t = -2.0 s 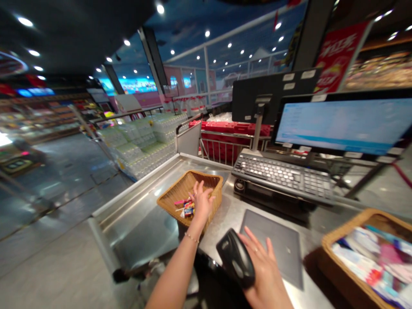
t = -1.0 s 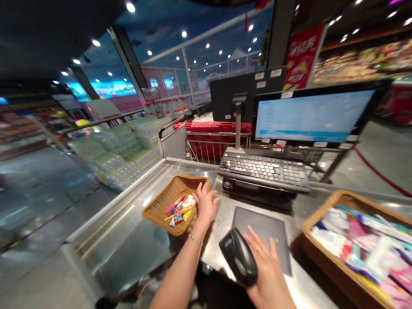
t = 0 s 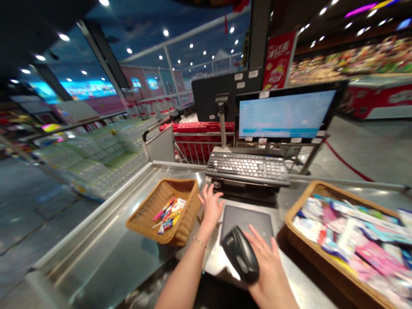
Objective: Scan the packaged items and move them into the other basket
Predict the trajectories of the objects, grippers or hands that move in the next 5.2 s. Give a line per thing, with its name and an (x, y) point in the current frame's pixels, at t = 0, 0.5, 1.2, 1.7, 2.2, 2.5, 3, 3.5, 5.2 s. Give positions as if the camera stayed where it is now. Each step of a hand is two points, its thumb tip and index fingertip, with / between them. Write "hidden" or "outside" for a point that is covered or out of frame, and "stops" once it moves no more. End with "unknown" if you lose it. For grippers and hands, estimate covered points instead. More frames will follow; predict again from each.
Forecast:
black handheld barcode scanner: (241, 254) (246, 253) (257, 253) (268, 253) (277, 255) (286, 259) (299, 266) (309, 272) (358, 304)
left hand: (223, 201)/(224, 195) (230, 203)/(231, 196) (243, 205)/(245, 199) (255, 209)/(258, 203) (268, 212)/(272, 207) (280, 217)/(283, 211) (295, 224)/(300, 220) (312, 232)/(318, 225) (360, 258)/(360, 249)
right hand: (242, 262)/(237, 238) (249, 265)/(243, 237) (266, 270)/(254, 239) (276, 270)/(265, 239) (286, 274)/(273, 239) (294, 280)/(284, 243) (308, 285)/(296, 248) (319, 292)/(308, 253) outside/(358, 282)

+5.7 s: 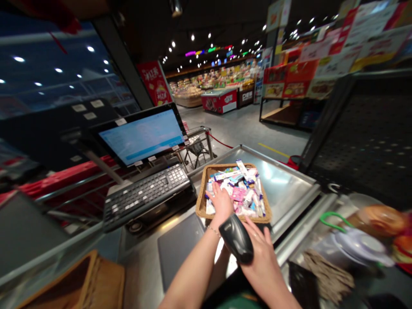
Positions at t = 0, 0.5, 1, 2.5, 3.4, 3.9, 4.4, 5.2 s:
black handheld barcode scanner: (237, 239) (236, 239) (236, 239) (232, 239) (223, 245) (217, 250) (208, 254) (201, 262)
long white packet with purple end: hidden hidden hidden (206, 194) (196, 197) (188, 200) (176, 206) (164, 214)
left hand: (231, 197)/(225, 191) (222, 196)/(220, 190) unknown
right hand: (244, 249)/(233, 225) (242, 248)/(232, 225) (243, 249)/(232, 225) (238, 248)/(228, 225) (229, 255)/(218, 233) (224, 260)/(211, 239) (215, 266)/(202, 244) (209, 272)/(195, 251)

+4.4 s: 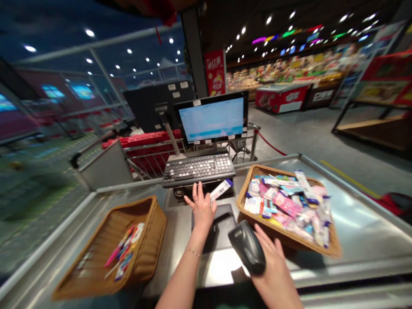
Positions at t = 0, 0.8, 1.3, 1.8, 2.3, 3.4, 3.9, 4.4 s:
black handheld barcode scanner: (247, 247) (237, 250) (227, 252) (221, 253) (213, 255) (197, 261) (189, 263) (182, 264)
long white packet with purple end: (220, 190) (209, 192) (201, 195) (194, 197) (187, 199) (170, 206) (162, 209) (153, 213)
left hand: (212, 201)/(211, 198) (201, 204)/(200, 201) (193, 208)/(192, 205) (186, 211)/(186, 208) (179, 215)/(177, 212) (160, 224)/(159, 222) (152, 228)/(150, 224) (143, 234)/(141, 229)
right hand: (253, 262)/(242, 234) (244, 263)/(232, 236) (235, 264)/(222, 240) (226, 265)/(216, 240) (215, 266)/(207, 243) (199, 271)/(190, 249) (192, 270)/(183, 251) (182, 274)/(176, 253)

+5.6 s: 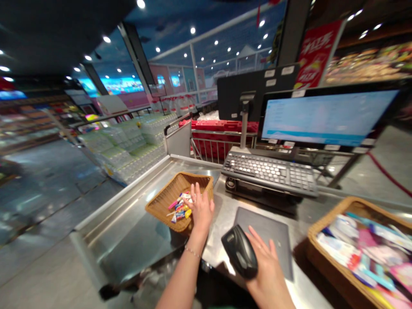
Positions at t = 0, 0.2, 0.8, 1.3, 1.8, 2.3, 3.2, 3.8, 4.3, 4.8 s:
black handheld barcode scanner: (239, 251) (242, 252) (250, 252) (254, 252) (261, 255) (266, 255) (281, 260) (288, 262) (293, 263) (299, 267)
left hand: (209, 200)/(208, 193) (212, 200)/(210, 192) (221, 199)/(219, 191) (227, 199)/(225, 191) (233, 200)/(232, 191) (239, 201)/(238, 193) (254, 204)/(253, 195) (266, 206)/(265, 197) (274, 208)/(274, 198) unknown
right hand: (238, 259)/(236, 236) (242, 260)/(238, 237) (251, 261)/(246, 236) (256, 265)/(251, 238) (265, 269)/(258, 240) (273, 272)/(264, 240) (291, 279)/(278, 244) (295, 281)/(285, 245) (299, 282)/(291, 246) (307, 288)/(297, 251)

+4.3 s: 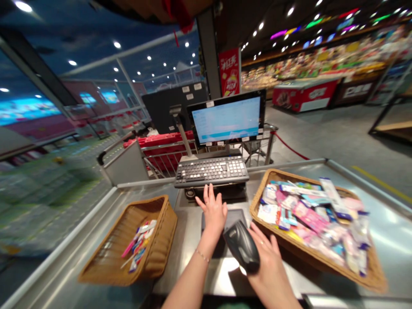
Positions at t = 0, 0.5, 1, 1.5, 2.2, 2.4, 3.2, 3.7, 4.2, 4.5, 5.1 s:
black handheld barcode scanner: (242, 246) (245, 247) (254, 250) (263, 253) (280, 258) (284, 259) (300, 263) (306, 264) (306, 264) (299, 261) (287, 261)
flat pink packet: (310, 217) (310, 217) (310, 217) (310, 217) (310, 217) (310, 217) (310, 217) (310, 217) (313, 220) (303, 214) (276, 205)
right hand: (249, 261)/(238, 232) (253, 263)/(242, 234) (262, 265)/(251, 235) (273, 268)/(260, 237) (289, 277)/(277, 241) (290, 278)/(280, 241) (306, 277)/(297, 245) (315, 282)/(307, 248) (312, 279)/(306, 247) (305, 275)/(299, 242) (296, 280)/(283, 243)

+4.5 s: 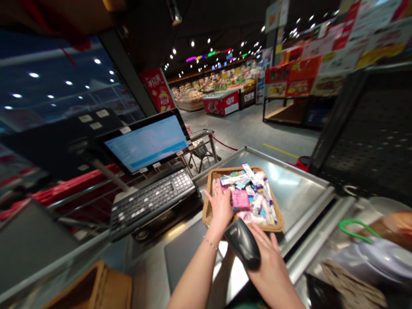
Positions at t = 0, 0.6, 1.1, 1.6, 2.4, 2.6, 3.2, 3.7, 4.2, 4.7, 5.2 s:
black handheld barcode scanner: (243, 244) (236, 251) (232, 255) (229, 257) (216, 264) (215, 266) (209, 269) (205, 273) (200, 276) (200, 275) (196, 279)
flat pink packet: (239, 200) (222, 202) (209, 206) (203, 209) (189, 218) (186, 220) (177, 226) (170, 231) (163, 239) (160, 240) (157, 243)
left hand: (229, 204)/(230, 192) (215, 213)/(211, 196) (203, 217)/(198, 200) (196, 221)/(191, 204) (182, 233)/(175, 215) (180, 235)/(172, 217) (170, 244)/(162, 225) (163, 250)/(154, 233) (154, 259)/(145, 240) (153, 260)/(143, 241) (148, 264)/(138, 245)
right hand: (249, 253)/(239, 227) (245, 263)/(230, 236) (241, 264)/(228, 240) (238, 269)/(224, 244) (228, 279)/(211, 251) (227, 280)/(209, 252) (219, 282)/(204, 258) (213, 288)/(198, 264) (208, 287)/(194, 266) (206, 288)/(193, 267) (202, 292)/(190, 271)

